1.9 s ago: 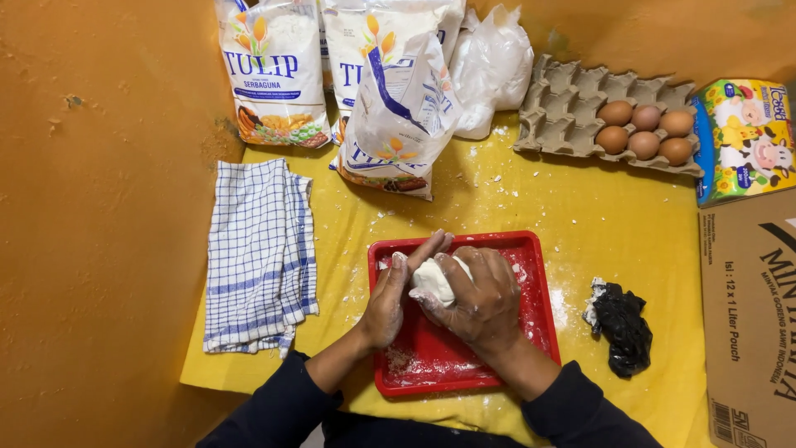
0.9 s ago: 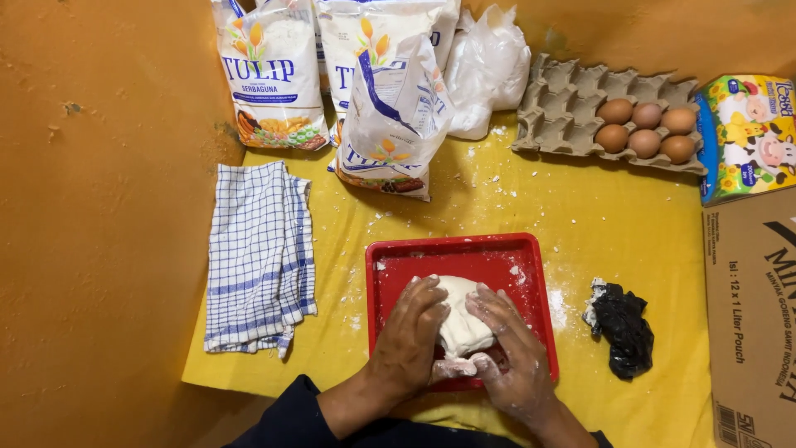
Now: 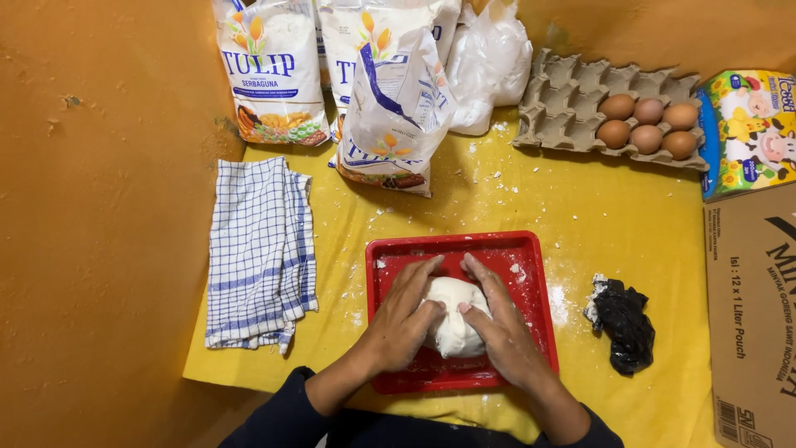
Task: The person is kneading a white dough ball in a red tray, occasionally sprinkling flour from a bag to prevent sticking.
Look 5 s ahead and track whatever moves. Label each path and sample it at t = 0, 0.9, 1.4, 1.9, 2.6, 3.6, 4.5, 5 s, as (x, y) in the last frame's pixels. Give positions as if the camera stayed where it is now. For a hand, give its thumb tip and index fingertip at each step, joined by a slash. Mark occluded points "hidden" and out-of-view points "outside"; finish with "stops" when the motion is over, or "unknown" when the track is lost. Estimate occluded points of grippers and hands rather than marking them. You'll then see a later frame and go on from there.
white dough ball: (455, 316) (454, 305) (456, 302) (449, 292) (454, 291) (453, 299) stops
left hand: (441, 308)/(442, 261) (449, 241)/(454, 231) (435, 284)/(443, 254) (444, 351)/(449, 295) (438, 347)/(449, 274) (434, 371)/(445, 325) (415, 271)/(422, 262) (355, 195)/(372, 214)
right hand: (453, 313)/(461, 261) (459, 236)/(466, 267) (494, 264)/(471, 262) (442, 360)/(454, 300) (447, 346)/(449, 273) (467, 372)/(457, 324) (503, 321)/(496, 313) (422, 176)/(426, 102)

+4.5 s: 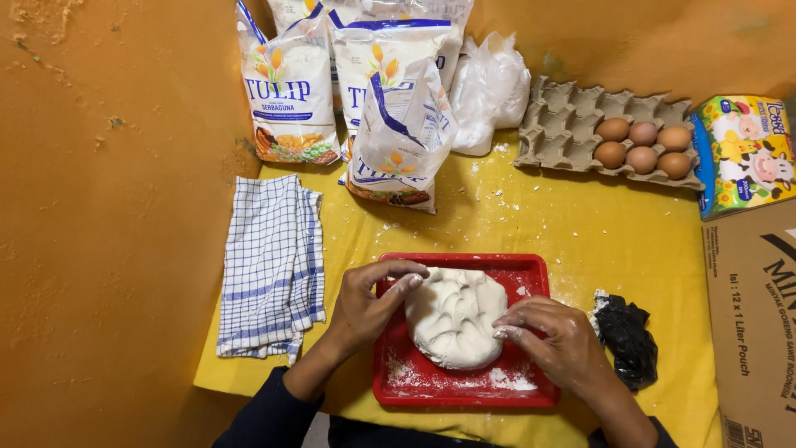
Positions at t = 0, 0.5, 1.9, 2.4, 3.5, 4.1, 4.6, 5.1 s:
open Tulip flour bag: (399, 143) (399, 143) (437, 156) (455, 181) (475, 193) (466, 196) (416, 149) (383, 116)
left hand: (419, 279)/(426, 271) (363, 210)/(379, 227) (381, 248)/(386, 209) (363, 208)/(383, 197) (371, 210)/(390, 190) (359, 201)/(392, 200) (376, 213)/(374, 194) (370, 200)/(369, 181)
right hand: (504, 330)/(497, 323) (425, 189)/(429, 123) (514, 133)/(484, 138) (473, 196)/(448, 170) (479, 192)/(468, 179) (413, 169)/(405, 153) (403, 144)/(398, 130) (431, 5)/outside

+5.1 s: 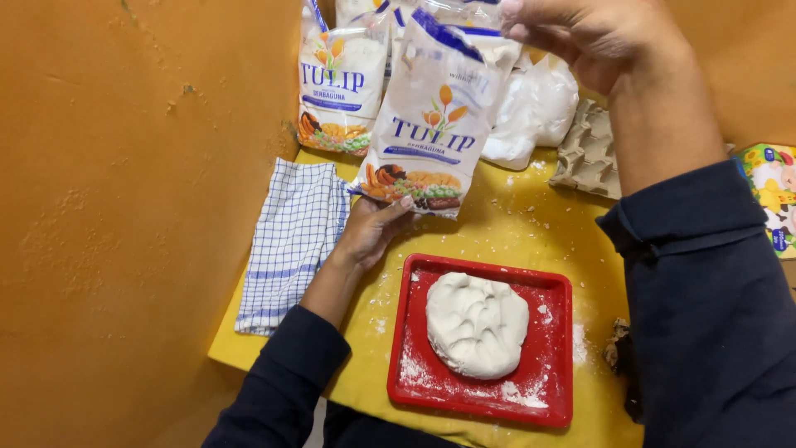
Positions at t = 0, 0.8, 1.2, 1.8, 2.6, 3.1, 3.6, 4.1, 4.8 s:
open Tulip flour bag: (432, 121) (408, 127) stops
left hand: (411, 202)/(409, 182) (394, 197)/(400, 213) (426, 166)/(429, 152) (445, 246)/(453, 233) (424, 253)/(428, 245) stops
right hand: (512, 20)/(514, 5) (541, 299)/(538, 290) (538, 339)/(534, 327) (539, 326)/(539, 311) (539, 309)/(536, 295) (500, 285)/(490, 273) (522, 299)/(508, 282) (496, 334)/(493, 327) (498, 286)/(488, 266)

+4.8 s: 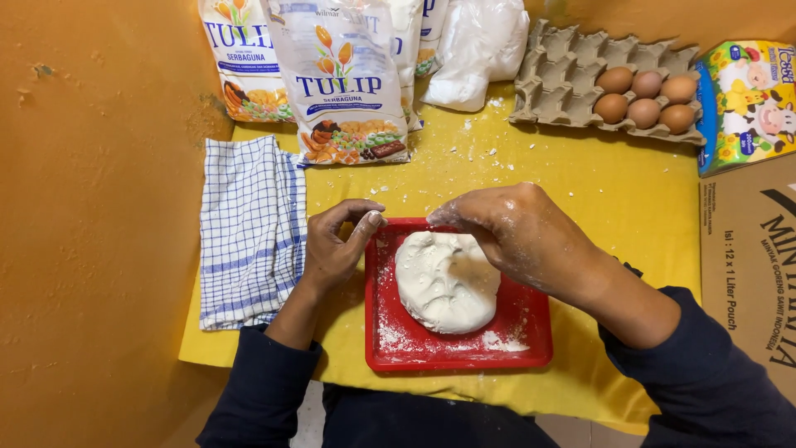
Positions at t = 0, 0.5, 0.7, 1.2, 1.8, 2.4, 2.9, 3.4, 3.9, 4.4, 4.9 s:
left hand: (377, 217)/(381, 210) (380, 218)/(383, 211) (380, 218)/(383, 210) (379, 216)/(384, 210) (385, 223)/(389, 216) (423, 318)/(440, 313) (438, 335)/(457, 296) (441, 306)/(451, 289) (452, 288)/(454, 267) (450, 304)/(420, 248) (450, 284)/(423, 229)
right hand: (450, 242)/(437, 223) (502, 267)/(487, 253) (507, 293)/(483, 286) (448, 309)/(426, 314) (461, 292)/(457, 287) (495, 321)/(486, 304) (474, 338)/(468, 292) (466, 326)/(466, 280) (478, 286)/(477, 273) (452, 299)/(485, 227) (459, 259)/(472, 242)

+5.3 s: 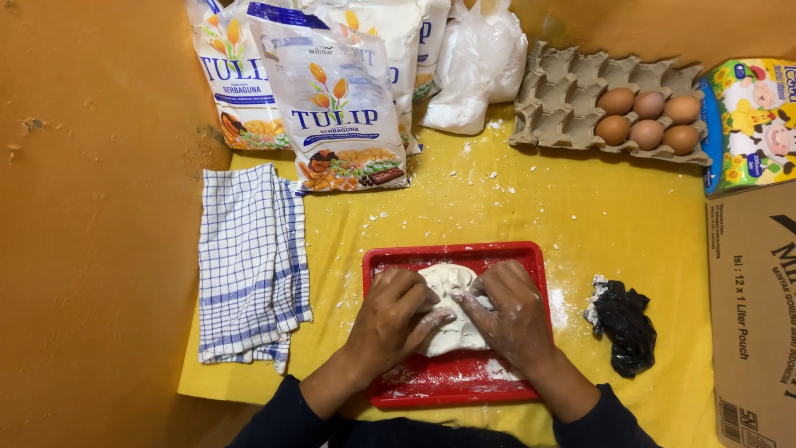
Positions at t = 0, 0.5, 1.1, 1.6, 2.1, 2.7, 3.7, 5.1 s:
white dough ball: (448, 309) (441, 313) (441, 310) (456, 311) (456, 302) (457, 317) (470, 345) (458, 331)
left hand: (450, 317)/(430, 303) (432, 365)/(429, 275) (437, 323)/(432, 308) (441, 309)/(434, 274) (447, 283)/(442, 278) (436, 285)/(448, 273) (433, 333)/(446, 281) (451, 329)/(445, 284)
right hand: (454, 294)/(479, 296) (434, 346)/(450, 275) (448, 305)/(465, 309) (483, 317)/(488, 270) (458, 288)/(462, 286) (482, 310)/(466, 264) (462, 401)/(489, 359) (476, 303)/(465, 269)

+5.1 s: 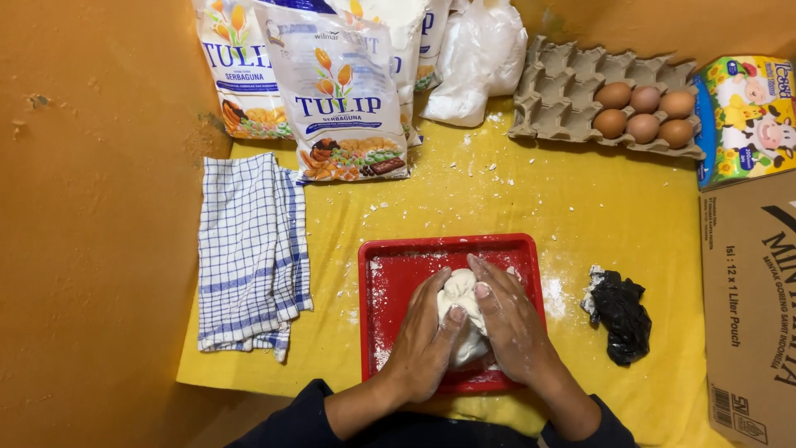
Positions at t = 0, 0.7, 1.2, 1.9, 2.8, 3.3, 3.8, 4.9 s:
white dough ball: (461, 316) (457, 304) (464, 307) (465, 328) (460, 337) (446, 304) (452, 304) (452, 302)
left hand: (455, 312)/(448, 272) (444, 250)/(454, 269) (433, 272)/(458, 250) (443, 364)/(439, 286) (444, 309)/(459, 300) (447, 245)/(438, 280) (434, 259)/(441, 280) (437, 301)/(448, 271)
right hand: (479, 289)/(467, 257) (470, 254)/(463, 266) (505, 261)/(476, 251) (455, 370)/(486, 294) (466, 337)/(463, 301) (449, 267)/(461, 284) (475, 265)/(456, 278) (472, 313)/(469, 281)

